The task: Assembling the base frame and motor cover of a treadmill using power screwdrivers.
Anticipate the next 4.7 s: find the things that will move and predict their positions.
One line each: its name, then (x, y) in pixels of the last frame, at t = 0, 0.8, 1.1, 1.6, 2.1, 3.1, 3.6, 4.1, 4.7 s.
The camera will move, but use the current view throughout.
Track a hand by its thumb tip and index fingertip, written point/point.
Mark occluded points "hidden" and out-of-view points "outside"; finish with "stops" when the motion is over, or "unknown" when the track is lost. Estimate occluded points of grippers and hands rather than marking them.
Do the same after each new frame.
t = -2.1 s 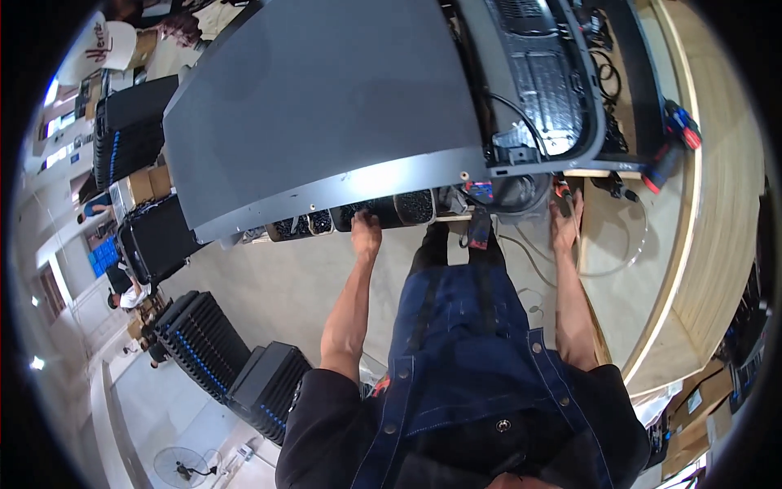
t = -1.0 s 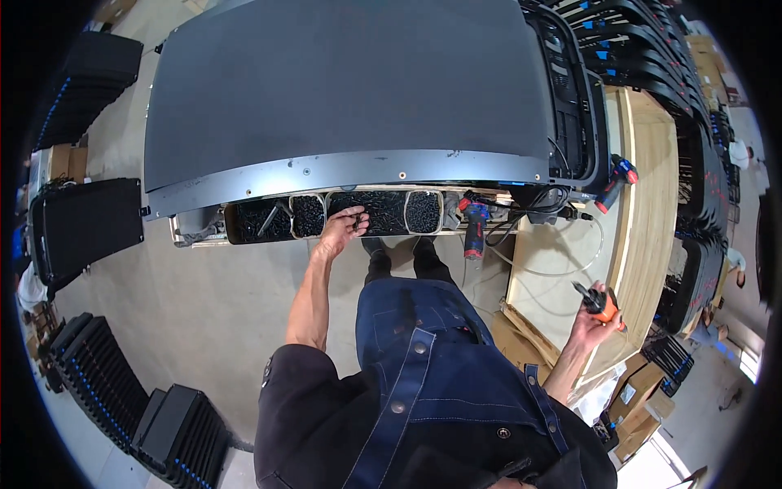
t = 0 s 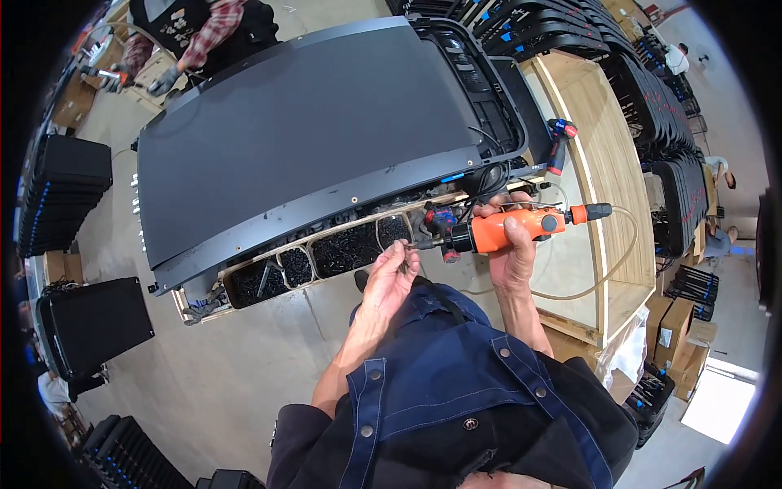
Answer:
orange pneumatic screwdriver: (513, 229) (563, 178) (536, 145) (510, 122) (518, 124) (524, 172) (485, 192) (455, 182) (387, 169)
handful of small black screws: (403, 258) (466, 204) (472, 188) (468, 219) (462, 222) (420, 230) (385, 231) (373, 226) hidden
left hand: (395, 244)/(405, 244) (455, 184)/(464, 186) (459, 167)/(470, 173) (464, 208)/(471, 205) (456, 211)/(465, 209) (419, 228)/(419, 224) (388, 230)/(388, 230) (372, 222)/(378, 225) (365, 232)/(377, 227)
right hand: (510, 222)/(516, 196) (544, 181)/(558, 152) (507, 147)/(518, 121) (481, 142)/(480, 112) (488, 140)/(492, 113) (519, 169)/(512, 142) (475, 182)/(484, 160) (435, 179)/(454, 144) (352, 187)/(358, 151)

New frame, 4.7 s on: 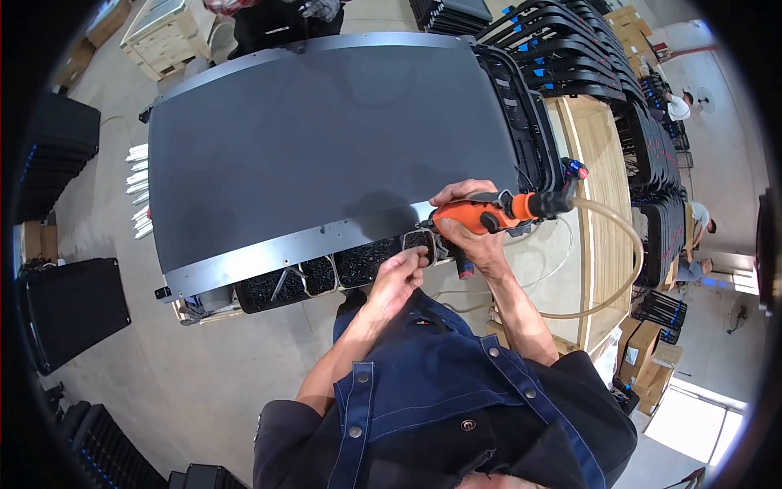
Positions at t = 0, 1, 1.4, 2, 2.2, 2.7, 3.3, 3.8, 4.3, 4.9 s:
orange pneumatic screwdriver: (483, 214) (485, 221) (399, 247) (299, 266) (296, 257) (301, 257) (307, 262) (283, 273) (175, 296) (142, 304)
handful of small black screws: hidden (383, 269) (321, 270) hidden hidden hidden hidden hidden hidden hidden
left hand: (416, 254)/(425, 249) (381, 269)/(382, 262) (309, 262)/(321, 259) (302, 298)/(316, 289) (297, 306)/(311, 295) (272, 319)/(282, 309) (271, 318)/(277, 306) (249, 323)/(253, 313) (191, 304)/(202, 297) (212, 303)/(228, 312)
right hand: (441, 221)/(458, 191) (477, 220)/(476, 186) (375, 250)/(390, 205) (272, 271)/(264, 248) (270, 266)/(263, 241) (270, 268)/(265, 246) (281, 280)/(278, 226) (271, 275)/(266, 228) (165, 307)/(159, 262) (147, 317)/(128, 299)

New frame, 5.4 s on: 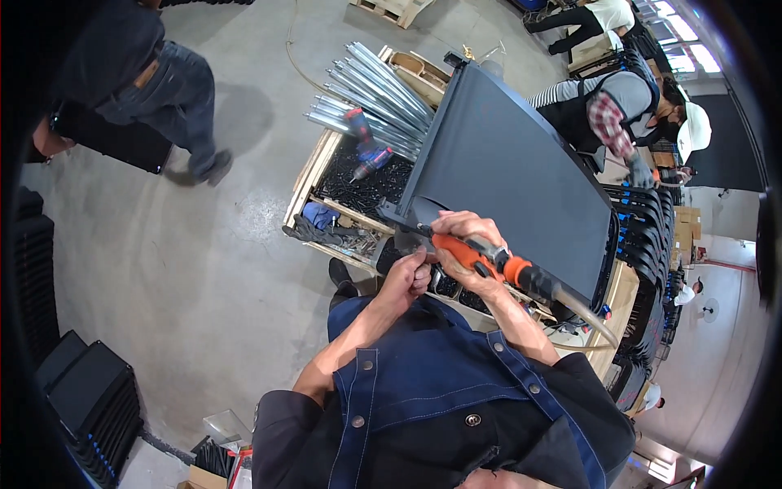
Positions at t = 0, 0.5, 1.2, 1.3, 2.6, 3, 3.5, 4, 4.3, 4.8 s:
orange pneumatic screwdriver: (470, 254) (513, 262) (564, 361) (561, 356) hidden hidden hidden hidden hidden hidden
silver metal roller with black pulley: hidden hidden hidden hidden (542, 400) (504, 399) (551, 390) (613, 354) (619, 354) (601, 329)
left hand: (419, 246)/(435, 261) (426, 262)/(435, 276) (453, 284)/(446, 286) (453, 286)/(447, 288) (602, 385)/(603, 383) (576, 374)/(576, 373) (576, 375)/(577, 373) (611, 371)/(619, 368) (618, 360)/(617, 350) (605, 333)/(598, 329)
right hand: (440, 250)/(460, 231) (486, 261)/(513, 226) (562, 354)/(562, 358) (561, 349)/(562, 353) (543, 394)/(540, 394) (496, 392)/(491, 397) (551, 387)/(549, 387) (620, 385)/(607, 377) (600, 309)/(592, 305) (568, 287)/(568, 287)

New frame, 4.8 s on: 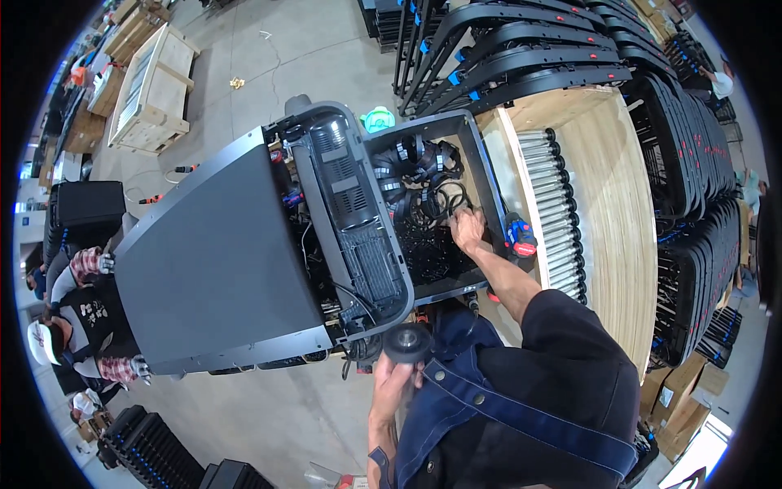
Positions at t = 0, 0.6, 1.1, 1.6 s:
silver metal roller with black pulley: (404, 351) (416, 369) (393, 394) (248, 291)
black rubber drive belt loop: (452, 202) (437, 322) (407, 363) (334, 199)
left hand: (408, 361)/(413, 345) (431, 357)/(416, 319) (406, 374)/(392, 337) (332, 215)/(300, 196)
right hand: (452, 221)/(457, 217) (450, 319)/(442, 315) (420, 381)/(429, 369) (326, 221)/(324, 178)

